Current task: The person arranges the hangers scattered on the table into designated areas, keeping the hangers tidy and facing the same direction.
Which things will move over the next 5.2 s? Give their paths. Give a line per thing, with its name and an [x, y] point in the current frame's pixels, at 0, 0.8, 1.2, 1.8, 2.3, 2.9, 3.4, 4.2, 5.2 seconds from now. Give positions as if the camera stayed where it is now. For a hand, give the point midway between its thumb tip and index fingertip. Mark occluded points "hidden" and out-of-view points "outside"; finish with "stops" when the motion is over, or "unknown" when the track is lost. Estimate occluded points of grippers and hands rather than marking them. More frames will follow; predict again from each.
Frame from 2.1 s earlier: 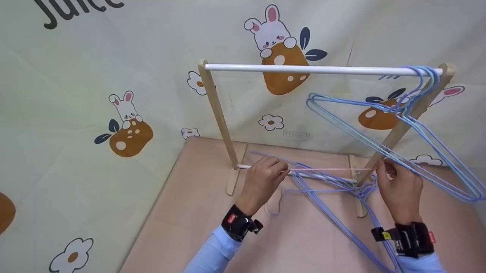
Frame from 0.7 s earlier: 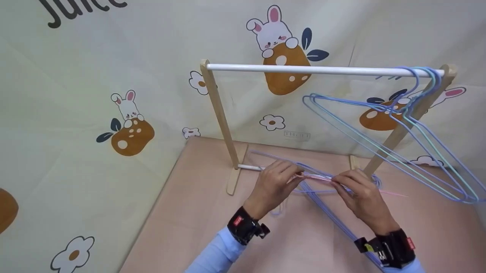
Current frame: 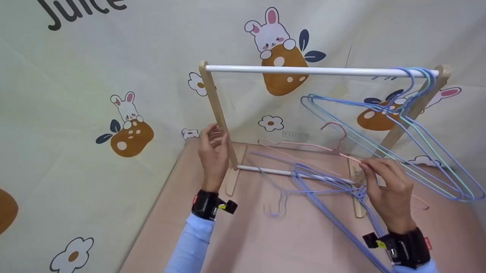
pink wire hanger: [336, 162] [359, 142] [374, 133] [379, 122] [376, 128] [383, 126] [384, 126] [388, 124] [388, 124]
right hand: [360, 165] [390, 151] [405, 142] [415, 128] [404, 133] [414, 133] [415, 136] [359, 176] [376, 156]

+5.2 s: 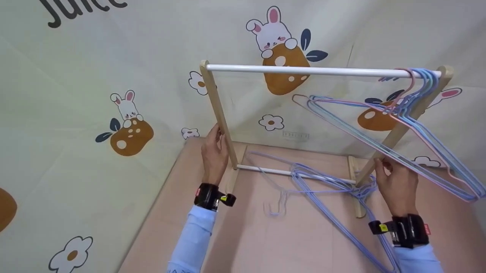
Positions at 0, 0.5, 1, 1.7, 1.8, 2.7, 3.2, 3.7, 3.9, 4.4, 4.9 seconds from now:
lavender-blue wire hanger: [289, 182] [289, 182] [290, 182] [290, 182] [290, 182] [292, 175] [292, 165] [292, 161] [292, 163] [299, 175] [320, 185]
left hand: [220, 131] [260, 166] [278, 190] [279, 192] [279, 191] [282, 176] [280, 165] [277, 162] [276, 164] [285, 175] [304, 184]
right hand: [376, 157] [375, 160] [376, 160] [377, 160] [377, 160] [376, 162] [376, 160] [375, 164] [375, 168] [359, 174] [334, 190]

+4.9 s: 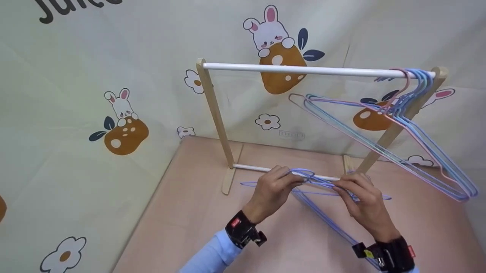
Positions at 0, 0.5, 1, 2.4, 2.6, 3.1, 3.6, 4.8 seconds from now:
lavender-blue wire hanger: [316, 184] [318, 183] [340, 164] [369, 129] [375, 125] [370, 127] [369, 129] [367, 129]
left hand: [300, 183] [285, 178] [210, 138] [218, 134] stops
right hand: [330, 189] [340, 183] [366, 171] [399, 136] [400, 134] [398, 133] [396, 137] [368, 188]

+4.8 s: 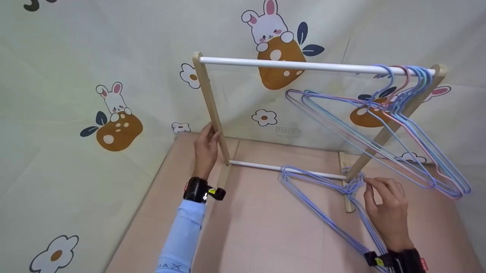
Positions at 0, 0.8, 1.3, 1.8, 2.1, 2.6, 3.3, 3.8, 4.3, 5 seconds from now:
lavender-blue wire hanger: [340, 200] [340, 200] [342, 200] [343, 199] [345, 199] [350, 199] [365, 194] [366, 196] [347, 195] [330, 184]
right hand: [364, 185] [363, 213] [364, 214] [367, 211] [371, 209] [376, 204] [391, 203] [392, 207] [376, 202] [348, 193]

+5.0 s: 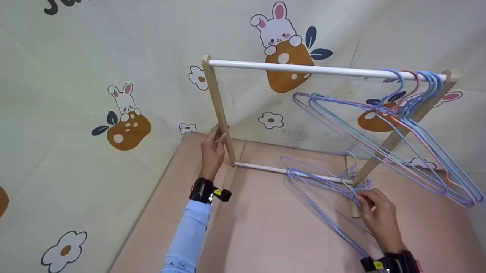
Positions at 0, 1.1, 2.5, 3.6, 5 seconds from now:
lavender-blue wire hanger: [336, 188] [335, 166] [374, 126] [370, 130] [370, 130]
right hand: [355, 198] [358, 173] [399, 134] [373, 157] [354, 206]

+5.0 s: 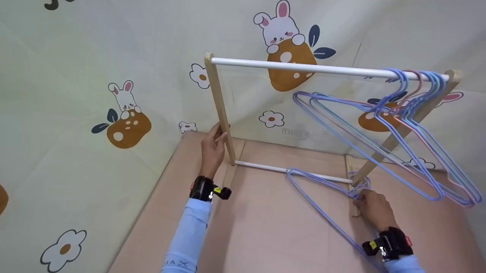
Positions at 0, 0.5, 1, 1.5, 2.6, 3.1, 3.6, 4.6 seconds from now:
lavender-blue wire hanger: [345, 205] [346, 205] [347, 203] [347, 202] [352, 201] [358, 200] [362, 200] [350, 197]
right hand: [353, 205] [356, 204] [358, 202] [358, 200] [362, 198] [367, 198] [371, 199] [356, 194]

